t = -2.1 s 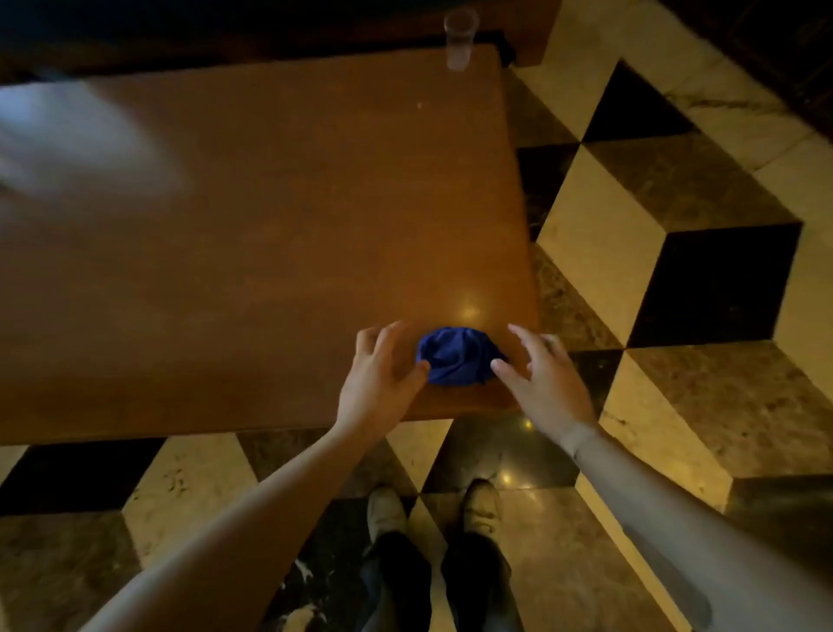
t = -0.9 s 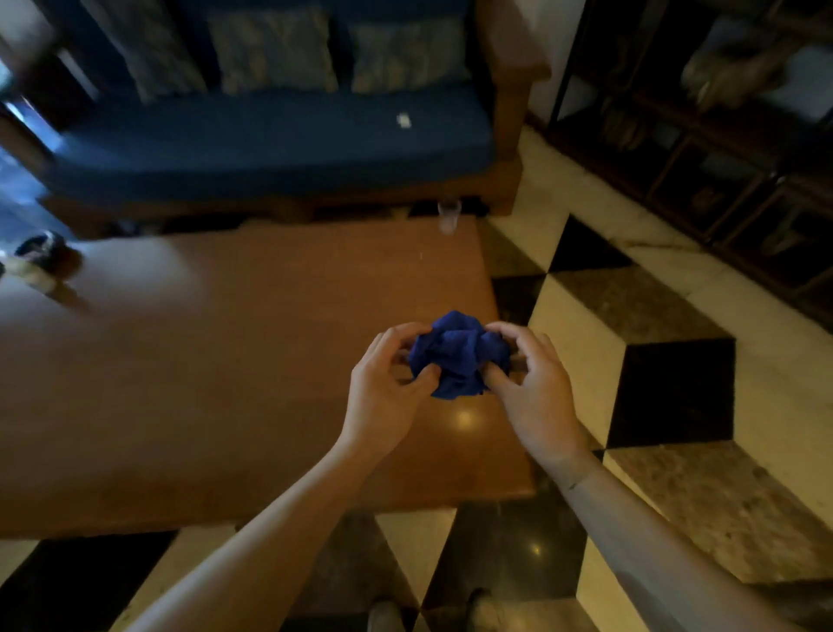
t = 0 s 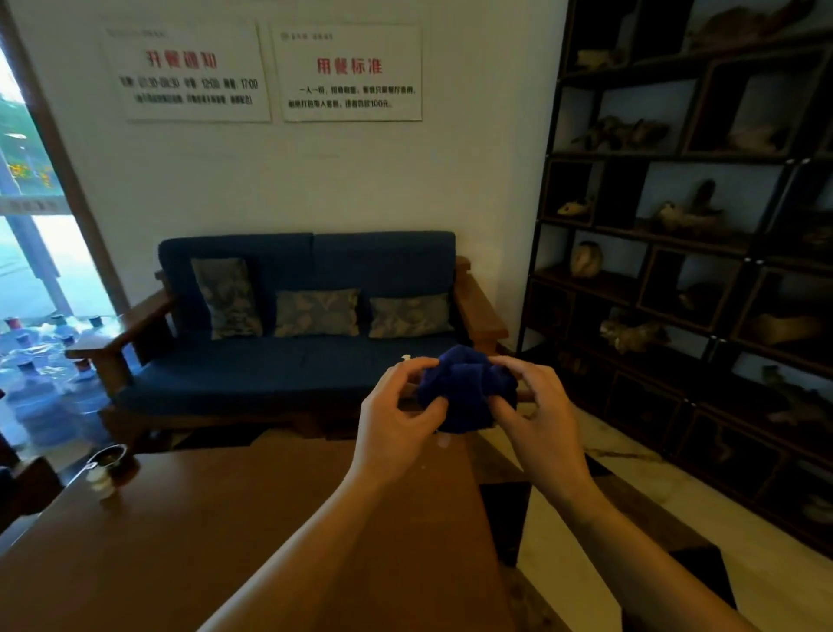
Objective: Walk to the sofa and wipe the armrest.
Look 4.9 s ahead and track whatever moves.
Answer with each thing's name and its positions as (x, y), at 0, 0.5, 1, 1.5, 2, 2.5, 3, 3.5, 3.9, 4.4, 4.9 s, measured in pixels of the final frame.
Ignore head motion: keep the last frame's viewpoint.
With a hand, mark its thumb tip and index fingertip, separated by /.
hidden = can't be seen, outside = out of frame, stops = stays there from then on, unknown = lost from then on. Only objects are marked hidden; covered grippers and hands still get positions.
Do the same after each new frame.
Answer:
blue cloth: (465, 387) (618, 383) (819, 376) (785, 325) (659, 266) (631, 250) (624, 234) (575, 229) (532, 219) (513, 220) (503, 216)
left hand: (444, 403)/(439, 365) (587, 396)/(586, 356) (775, 387)/(769, 348) (748, 339)/(745, 306) (637, 280)/(634, 255) (621, 259)/(609, 242) (614, 241)/(602, 229) (566, 236)/(556, 226) (527, 225)/(518, 216) (509, 224)/(503, 216) (499, 220)/(494, 213)
right hand: (489, 396)/(492, 360) (640, 393)/(645, 361) outside (796, 332)/(799, 305) (662, 273)/(668, 254) (632, 254)/(637, 240) (625, 237)/(627, 224) (576, 232)/(579, 220) (534, 221)/(538, 211) (515, 220)/(518, 212) (504, 217)/(506, 211)

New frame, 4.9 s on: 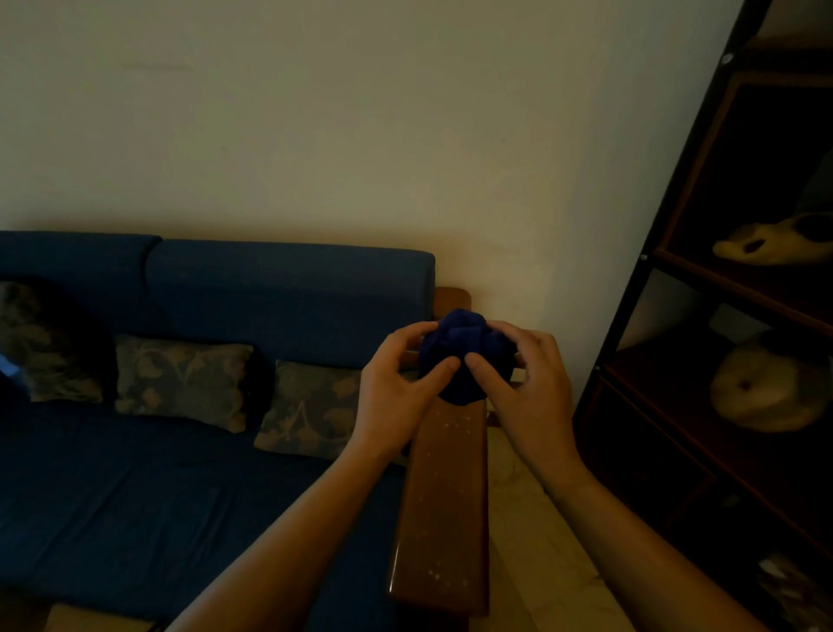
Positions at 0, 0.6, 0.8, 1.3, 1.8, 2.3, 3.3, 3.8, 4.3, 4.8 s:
blue cloth: (465, 354) (444, 391) (444, 463) (440, 554) (447, 567) (452, 476) (479, 564) (427, 447) (432, 400) (447, 377)
left hand: (450, 364)/(436, 326) (434, 396)/(425, 371) (436, 467)/(430, 442) (434, 555)/(428, 527) (457, 601)/(467, 572) (458, 509)/(466, 488) (483, 612)/(498, 584) (439, 459)/(437, 444) (445, 404)/(442, 392) (457, 387)/(457, 375)
right hand: (471, 355)/(489, 321) (446, 389)/(462, 368) (447, 459)/(460, 443) (438, 547)/(451, 534) (476, 531)/(486, 518) (489, 535)/(494, 523) (510, 520)/(515, 520) (459, 487)/(463, 467) (452, 474)/(455, 459) (450, 479)/(448, 464)

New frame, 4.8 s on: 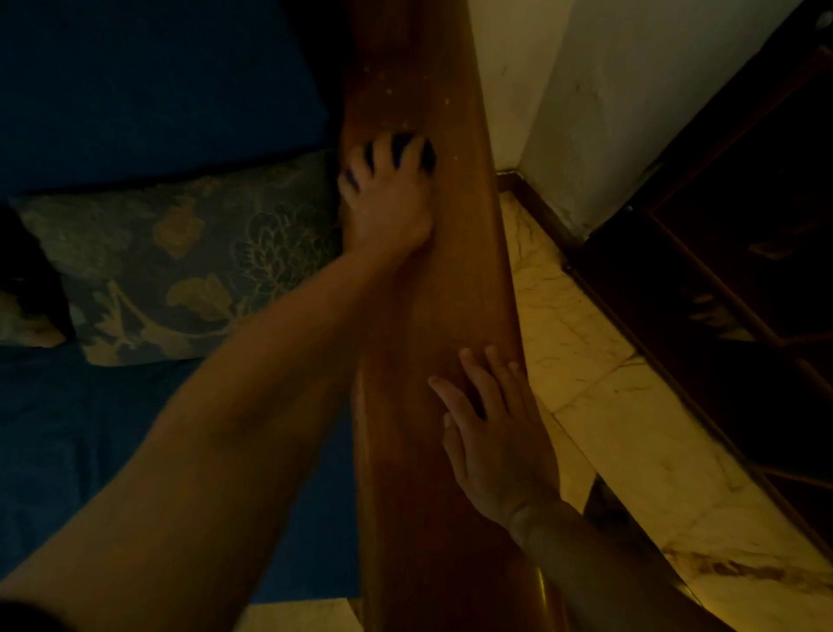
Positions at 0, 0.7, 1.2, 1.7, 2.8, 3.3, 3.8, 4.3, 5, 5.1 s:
blue cloth: (394, 158) (427, 209) (379, 89) (474, 82) (562, 536) (399, 611) (342, 237) (378, 438) (475, 589) (482, 613)
left hand: (426, 179)/(420, 144) (425, 244)/(448, 215) (426, 90)/(399, 59) (500, 150)/(509, 129) outside/(568, 581) outside/(425, 606) (362, 241)/(333, 222) (399, 487)/(388, 445) outside/(519, 584) outside/(504, 591)
right hand: (450, 417)/(440, 376) (459, 307)/(472, 271) (444, 273)/(475, 233) (442, 273)/(473, 236) (534, 355)/(543, 314) (432, 350)/(451, 296) (423, 345)/(445, 293) (427, 350)/(446, 298) (522, 599)/(487, 539) (511, 623)/(485, 545)

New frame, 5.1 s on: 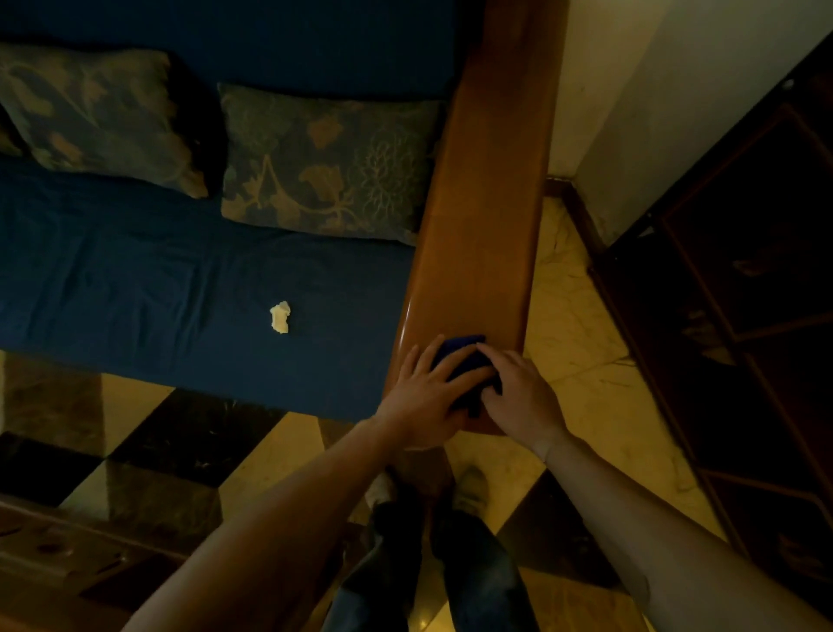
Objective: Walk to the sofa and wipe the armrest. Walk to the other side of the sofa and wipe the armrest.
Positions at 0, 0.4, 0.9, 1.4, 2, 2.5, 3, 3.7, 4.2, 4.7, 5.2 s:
blue cloth: (466, 371) (459, 387) (291, 260) hidden hidden hidden hidden hidden outside outside outside
left hand: (465, 408)/(484, 360) (439, 397)/(438, 358) (272, 302)/(242, 221) unknown
right hand: (482, 380)/(479, 339) (461, 395)/(468, 368) (319, 294)/(312, 241) unknown

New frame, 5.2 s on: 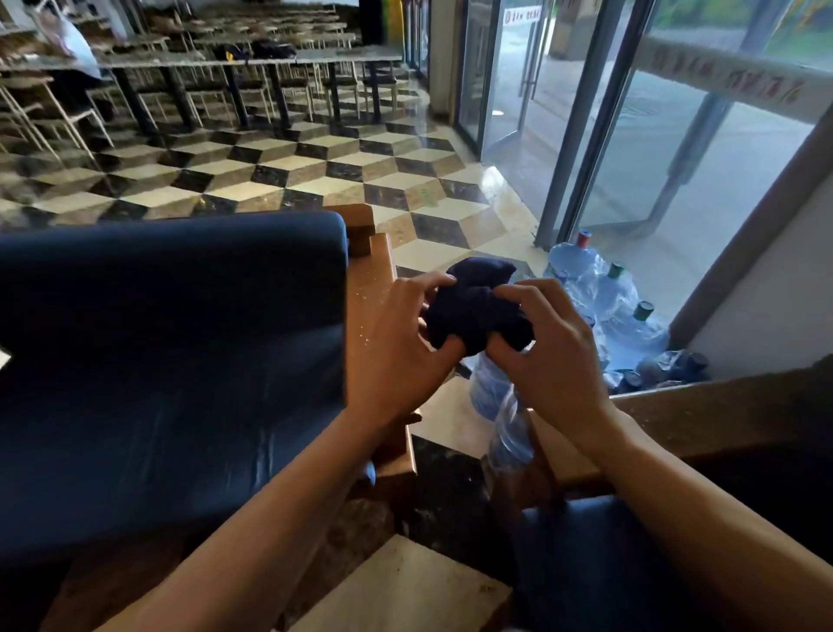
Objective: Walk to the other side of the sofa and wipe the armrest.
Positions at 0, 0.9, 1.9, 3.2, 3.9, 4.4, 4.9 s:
blue cloth: (476, 306) (535, 171) (700, 202) (675, 379) (590, 445) (672, 419) (667, 441)
left hand: (466, 333)/(448, 275) (532, 183)/(518, 153) (676, 219)/(696, 178) (649, 378)/(670, 366) (575, 453)/(596, 442) (663, 416)/(675, 415) (659, 441)/(684, 446)
right hand: (493, 329)/(498, 287) (542, 186)/(547, 165) (697, 215)/(722, 198) (666, 386)/(686, 383) (635, 450)/(651, 455) (644, 449)/(669, 467) (655, 452)/(674, 472)

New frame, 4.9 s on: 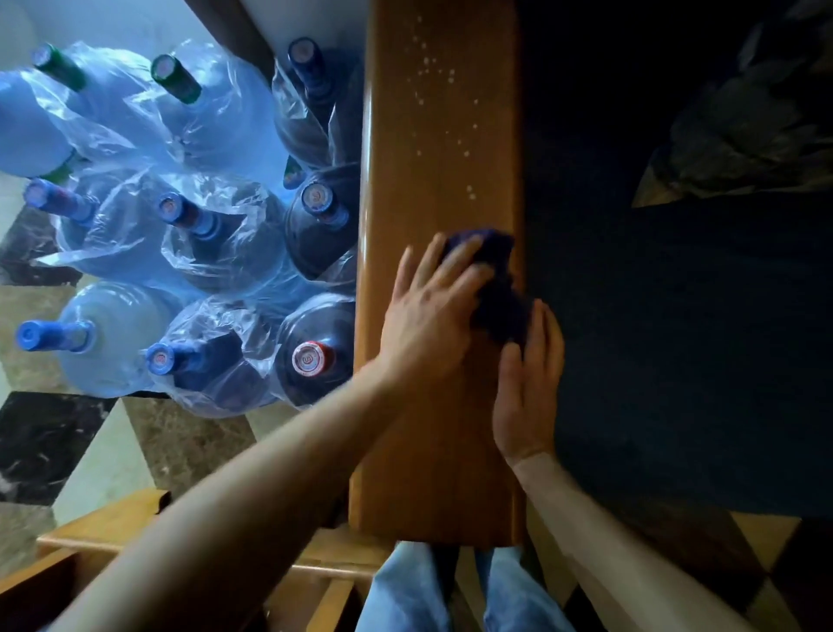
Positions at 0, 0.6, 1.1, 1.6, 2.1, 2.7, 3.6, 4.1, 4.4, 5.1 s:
blue cloth: (483, 283) (451, 287) (427, 290) (426, 135) (432, 88) (419, 239) (397, 498) (364, 193) (389, 264) (451, 435)
left hand: (479, 298)/(501, 259) (535, 209)/(548, 183) (413, 281)/(429, 249) (400, 144)/(420, 127) (411, 69)/(428, 48) (540, 109)/(547, 83) (399, 523)/(381, 479) (365, 167)/(361, 172) unknown
right hand: (516, 344)/(539, 304) (554, 363)/(588, 323) (463, 244)/(478, 207) (456, 254)/(472, 223) (454, 248)/(469, 215) (495, 235)/(492, 208) (427, 206)/(443, 156) (421, 177)/(440, 129) unknown

